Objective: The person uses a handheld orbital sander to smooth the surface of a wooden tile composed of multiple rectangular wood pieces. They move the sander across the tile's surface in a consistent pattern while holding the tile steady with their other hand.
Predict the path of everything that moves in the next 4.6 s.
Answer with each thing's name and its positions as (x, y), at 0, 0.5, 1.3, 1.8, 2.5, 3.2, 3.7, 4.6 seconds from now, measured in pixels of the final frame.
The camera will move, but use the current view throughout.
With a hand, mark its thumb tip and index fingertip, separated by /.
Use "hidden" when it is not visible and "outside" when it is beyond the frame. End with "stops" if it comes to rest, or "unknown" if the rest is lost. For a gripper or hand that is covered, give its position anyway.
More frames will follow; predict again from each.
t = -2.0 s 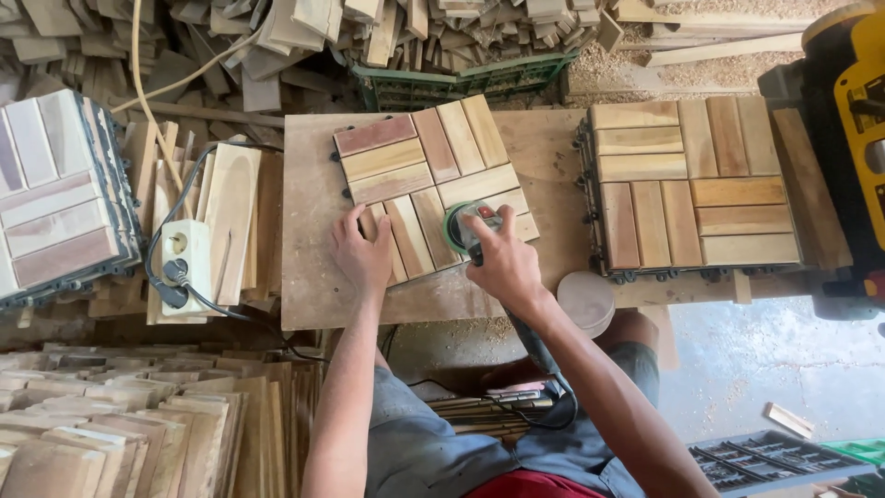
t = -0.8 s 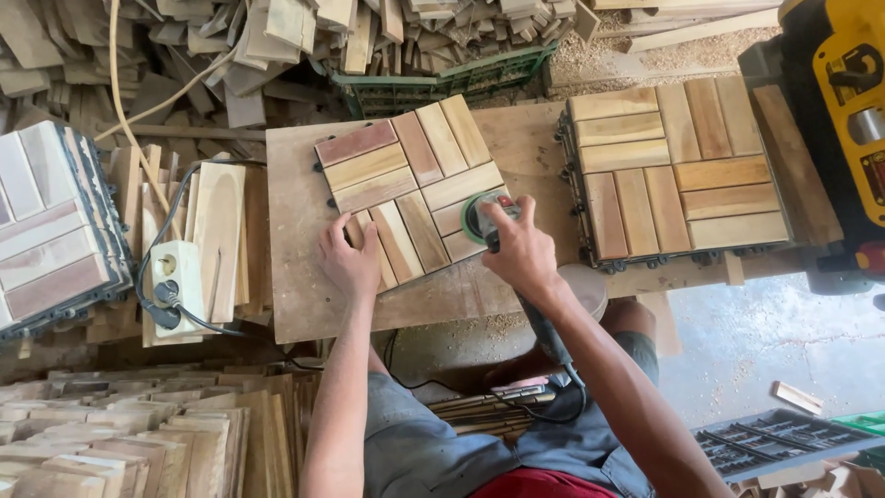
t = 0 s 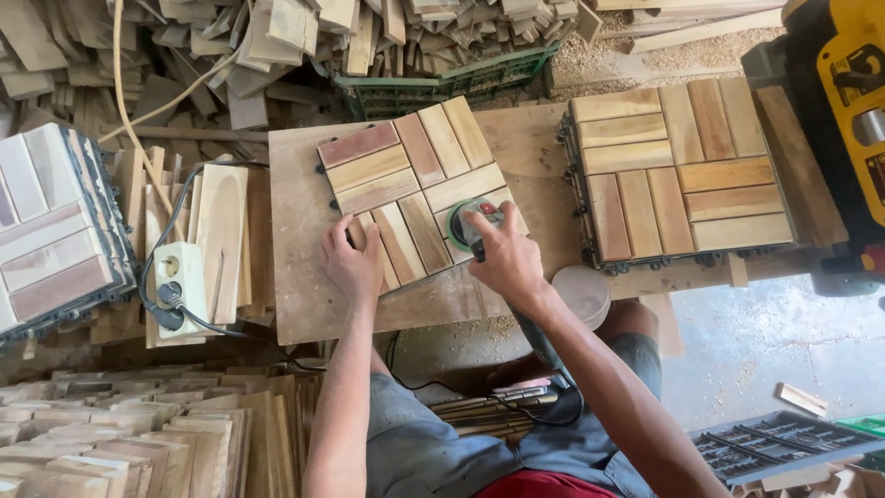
grey corded sander with green pad: (509, 284) (529, 273) (540, 273) (518, 278) (539, 278) (508, 298) (525, 276) (488, 272)
right hand: (480, 265)/(468, 218) (501, 255)/(494, 206) (514, 248)/(510, 203) (489, 259)/(483, 214) (510, 257)/(504, 211) (482, 278)/(470, 232) (497, 253)/(490, 209) (460, 253)/(450, 205)

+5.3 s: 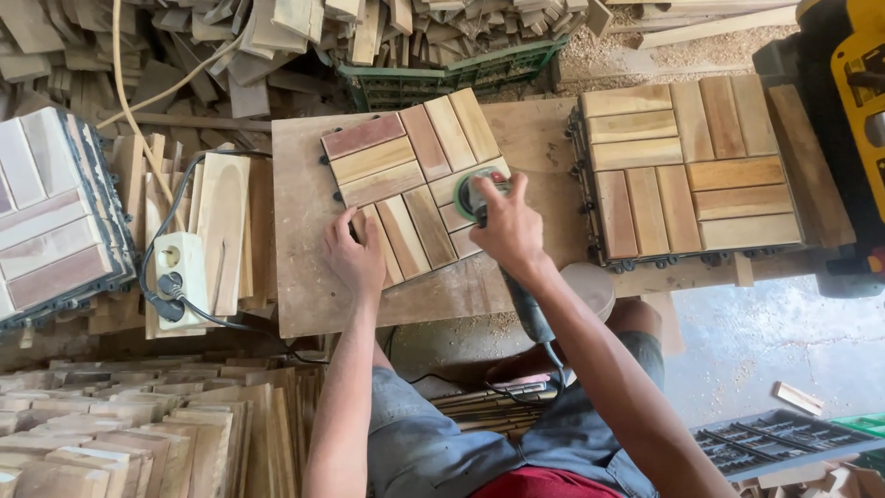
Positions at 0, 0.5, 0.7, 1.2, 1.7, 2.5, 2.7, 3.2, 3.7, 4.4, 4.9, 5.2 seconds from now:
wooden slatted deck tile: (426, 184) (426, 184) (427, 184) (425, 184) (426, 183) (425, 182) (425, 182) (425, 186) (424, 182) (426, 210) (418, 209) (415, 178)
grey corded sander with green pad: (507, 253) (519, 239) (530, 232) (477, 248) (533, 218) (512, 225) (527, 222) (558, 216) (578, 231) (539, 288) (540, 296) (523, 296)
left hand: (372, 222)/(356, 210) (372, 221)/(355, 210) (372, 220)/(355, 210) (370, 220)/(354, 210) (372, 220)/(356, 209) (370, 219)/(354, 209) (369, 219)/(353, 210) (375, 225)/(353, 211) (367, 213)/(358, 191) (357, 155)/(343, 136) (463, 291)/(424, 249) (441, 263)/(410, 214)
right hand: (484, 232)/(479, 187) (493, 215)/(489, 169) (508, 207)/(509, 157) (448, 230)/(437, 182) (509, 191)/(513, 145) (485, 203)/(481, 155) (500, 196)/(498, 148) (532, 187)/(534, 143) (546, 207)/(559, 160) (506, 287)/(499, 235) (509, 285)/(503, 233) (491, 275)/(483, 228)

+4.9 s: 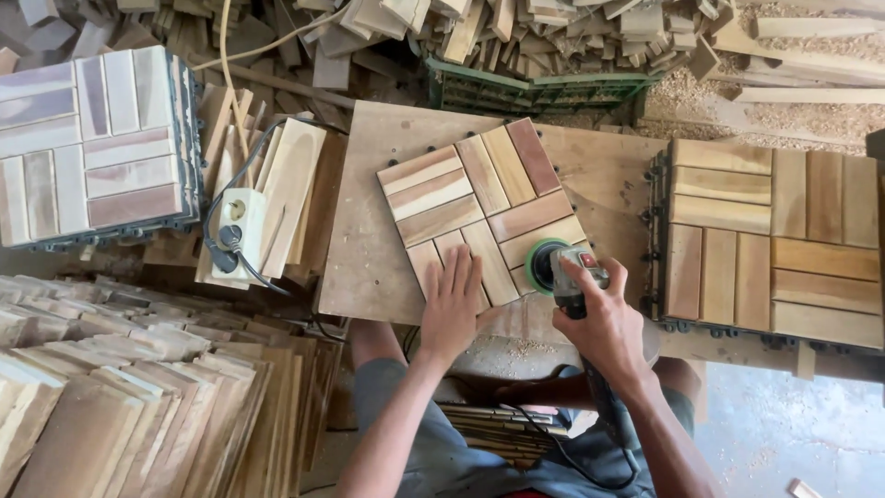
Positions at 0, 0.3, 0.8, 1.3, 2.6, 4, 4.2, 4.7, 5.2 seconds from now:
wooden slatted deck tile: (485, 219) (488, 187) stops
grey corded sander with green pad: (589, 336) (570, 332) (545, 303) (552, 285) (608, 291) (577, 311) (537, 311) (605, 300) (539, 302)
left hand: (507, 310)/(479, 258) (491, 276)/(471, 220) (601, 380)/(570, 343) (590, 356)/(573, 338) (466, 253)/(437, 190) (435, 202)/(421, 171) stops
right hand: (558, 317)/(565, 263) (541, 302)/(545, 253) (523, 286)/(522, 234) (521, 321)/(558, 275) (581, 300)/(610, 274) (548, 328)/(576, 290) (514, 335)/(539, 287) (577, 314)/(611, 276) (511, 319)/(536, 269)

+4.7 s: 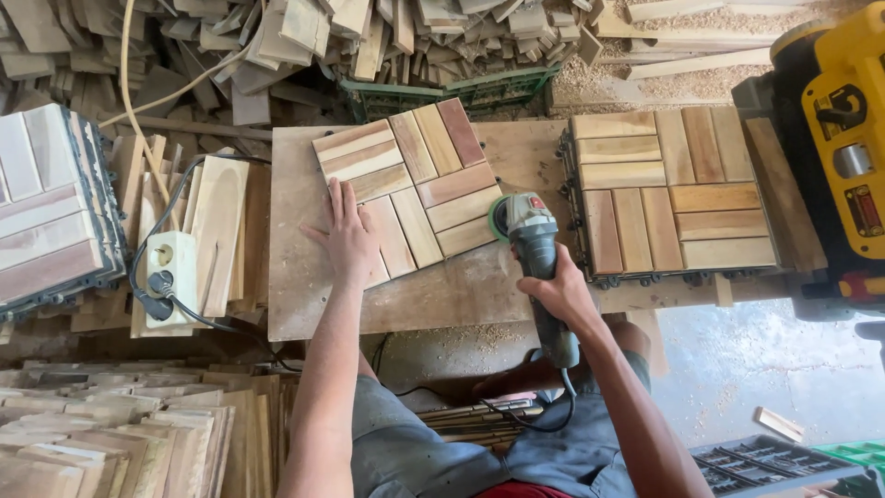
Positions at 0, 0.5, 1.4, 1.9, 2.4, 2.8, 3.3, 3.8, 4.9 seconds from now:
grey corded sander with green pad: (539, 270) (480, 284) (531, 266) (490, 279) (531, 264) (485, 277) (515, 256) stops
right hand: (516, 287)/(542, 247) (456, 305)/(472, 254) (506, 283)/(535, 241) (469, 299)/(487, 249) (507, 279)/(537, 239) (463, 299)/(483, 246) (487, 276)/(517, 221) (496, 269)/(536, 217) (490, 268)/(527, 215)

